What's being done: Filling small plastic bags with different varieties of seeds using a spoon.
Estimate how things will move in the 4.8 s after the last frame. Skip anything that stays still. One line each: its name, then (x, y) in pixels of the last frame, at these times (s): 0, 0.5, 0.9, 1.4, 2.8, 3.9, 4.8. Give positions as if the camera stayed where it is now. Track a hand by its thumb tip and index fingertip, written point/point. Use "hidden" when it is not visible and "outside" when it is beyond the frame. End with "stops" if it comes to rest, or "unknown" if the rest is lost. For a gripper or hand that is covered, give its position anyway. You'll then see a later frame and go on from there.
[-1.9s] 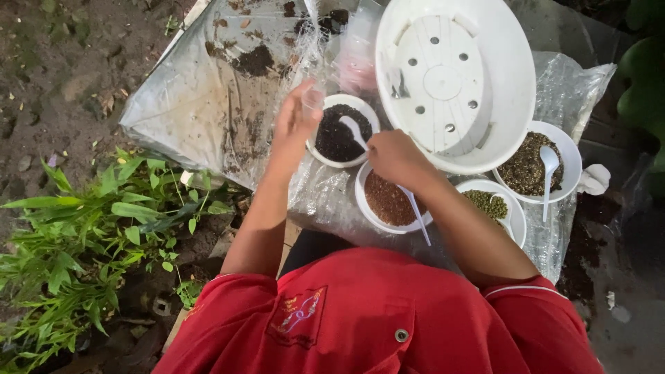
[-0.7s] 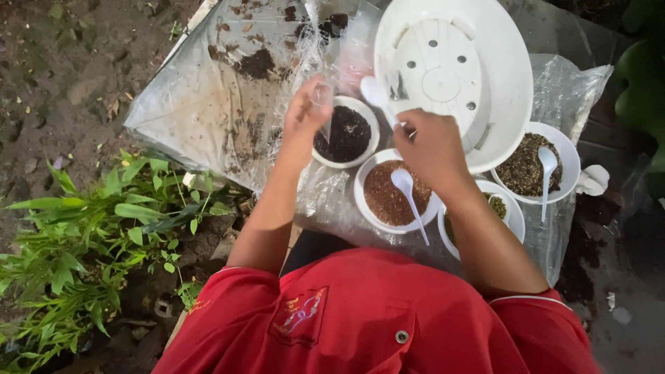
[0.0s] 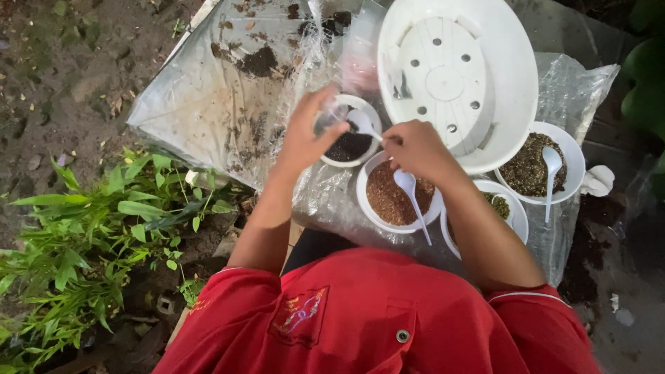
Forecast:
white plastic spoon: (368, 128) (366, 109) (362, 125) (371, 133) stops
small clear plastic bag: (332, 116) (349, 115) (337, 108) (380, 91) (447, 121) (400, 80) (409, 72)
left hand: (352, 122)/(336, 86) (364, 121)/(345, 83) (332, 100)/(335, 78) (372, 87)/(373, 85) (454, 107)/(457, 105) (341, 89)/(347, 91) (364, 30)/(346, 33)
right hand: (388, 145)/(383, 143) (384, 124)/(380, 121) (380, 136)/(376, 128) (401, 108)/(399, 108) (452, 116)/(453, 110) (398, 62)/(404, 68) (396, 74)/(404, 59)

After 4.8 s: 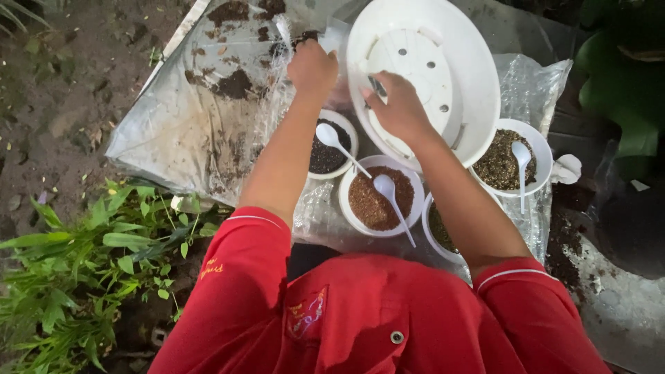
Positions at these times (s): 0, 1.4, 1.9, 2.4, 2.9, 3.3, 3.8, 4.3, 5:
small clear plastic bag: (329, 44) (403, 116) (408, 108) (409, 105) (405, 110) (405, 118) (410, 116) (406, 123) (415, 130)
left hand: (333, 50)/(316, 53) (400, 104)/(402, 108) (400, 95)/(400, 105) (404, 99)/(399, 105) (401, 100)/(406, 108) (397, 104)/(401, 114) (395, 110)/(394, 119) (413, 142)/(423, 87) (430, 142)/(428, 92)
right hand: (366, 90)/(372, 74) (407, 109)/(407, 107) (414, 105)/(406, 100) (410, 103)/(411, 92) (406, 103)/(413, 96) (417, 101)/(404, 103) (433, 104)/(411, 98) (405, 122)/(398, 107) (419, 123)/(412, 108)

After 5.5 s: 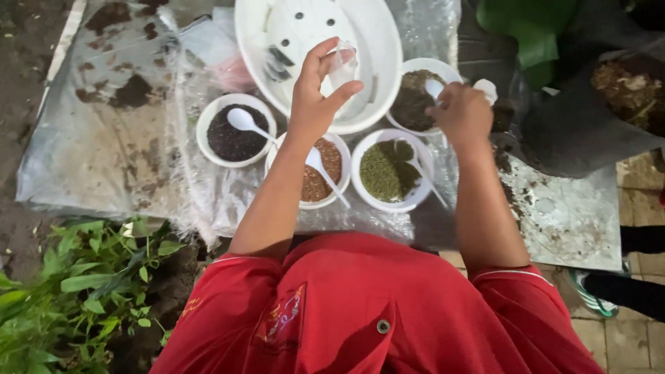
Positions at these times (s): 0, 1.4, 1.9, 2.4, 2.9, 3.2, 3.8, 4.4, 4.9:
white plastic spoon: (436, 91) (441, 98) (439, 89) (430, 89) (436, 89) (456, 115) stops
small clear plastic bag: (343, 66) (372, 91) (402, 87) (405, 87) (389, 67) (399, 79) (401, 64) (389, 79) (393, 72)
left hand: (360, 83)/(337, 42) (392, 111)/(377, 69) (410, 104)/(409, 57) (415, 94)/(412, 61) (407, 73)/(398, 44) (410, 78)/(413, 53) (382, 75)/(398, 64) (390, 99)/(386, 77) (384, 97)/(378, 84)
right hand: (427, 110)/(441, 105) (458, 105)/(443, 101) (459, 97)/(442, 93) (434, 98)/(425, 86) (457, 103)/(446, 93) (419, 75)/(410, 67) (415, 69)/(417, 68) (392, 87)/(397, 80) (401, 77)/(397, 75)

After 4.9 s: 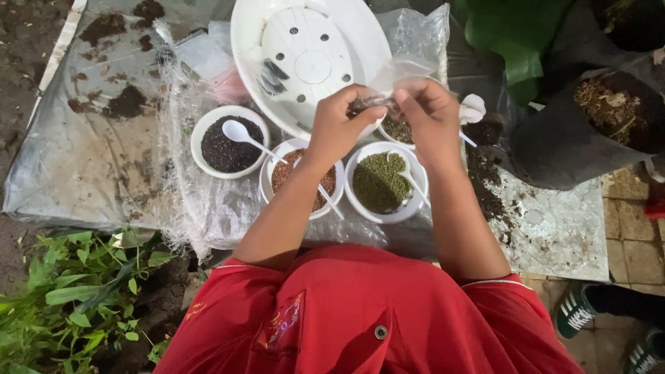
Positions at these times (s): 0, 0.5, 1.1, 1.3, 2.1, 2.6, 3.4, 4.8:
small clear plastic bag: (393, 86) (368, 82) (371, 87) (375, 88) (383, 94) (377, 103) (367, 103) (350, 105)
left hand: (383, 110)/(377, 98) (369, 98)/(372, 93) (370, 109)/(369, 95) (365, 104)/(370, 99) (374, 117)/(367, 96) (371, 119)/(368, 107) (367, 110)/(364, 103) (346, 91)/(345, 92)
right hand: (400, 91)/(397, 89) (387, 107)/(388, 96) (387, 105)/(380, 98) (388, 103)/(382, 99) (369, 121)/(378, 108) (380, 116)/(380, 106) (373, 116)/(375, 108) (362, 90)/(362, 89)

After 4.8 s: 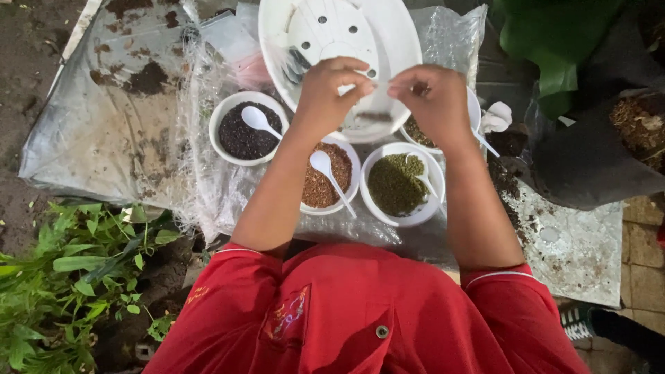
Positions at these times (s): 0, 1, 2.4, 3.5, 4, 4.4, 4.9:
small clear plastic bag: (376, 102) (355, 137) (293, 71) stops
small clear plastic bag: hidden hidden (269, 62) (338, 118) (343, 122) (341, 120) (337, 125)
stack of clear zip bags: (237, 52) (237, 52) (217, 43) (226, 52) stops
left hand: (373, 87)/(371, 88) (332, 138)/(338, 135) (254, 67)/(265, 70) (337, 107)/(339, 120) (337, 116)/(327, 128) (345, 136)/(342, 140) (329, 126)/(324, 139)
right hand: (389, 87)/(389, 86) (365, 153)/(358, 136) (342, 110)/(349, 72) (343, 120)/(339, 110) (348, 119)/(345, 113) (354, 124)/(343, 123) (349, 121)/(338, 124)

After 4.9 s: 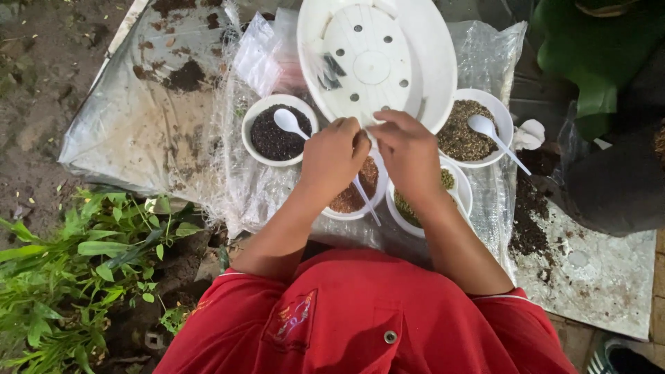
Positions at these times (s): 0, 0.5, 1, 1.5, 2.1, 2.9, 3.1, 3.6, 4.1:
white plastic spoon: (361, 190) (361, 190) (361, 190) (361, 190) (361, 190) (361, 190) (361, 190) (351, 182) (369, 163)
small clear plastic bag: (369, 133) (380, 143) (382, 139) (378, 143) (375, 154) (350, 134) (322, 115) (288, 129) (296, 168)
left hand: (361, 133)/(354, 146) (371, 142)/(364, 155) (381, 161)/(394, 111) (386, 164)/(392, 122) (390, 175)/(391, 126) (366, 155)/(357, 106) (333, 130)/(319, 93) (271, 134)/(300, 102) (291, 166)/(305, 155)
right hand: (382, 130)/(370, 132) (377, 145)/(367, 141) (384, 132)/(380, 123) (375, 140)/(370, 146) (374, 154)/(359, 151) (383, 129)/(368, 123) (378, 136)/(372, 121) (358, 196)/(360, 182) (390, 173)/(388, 170)

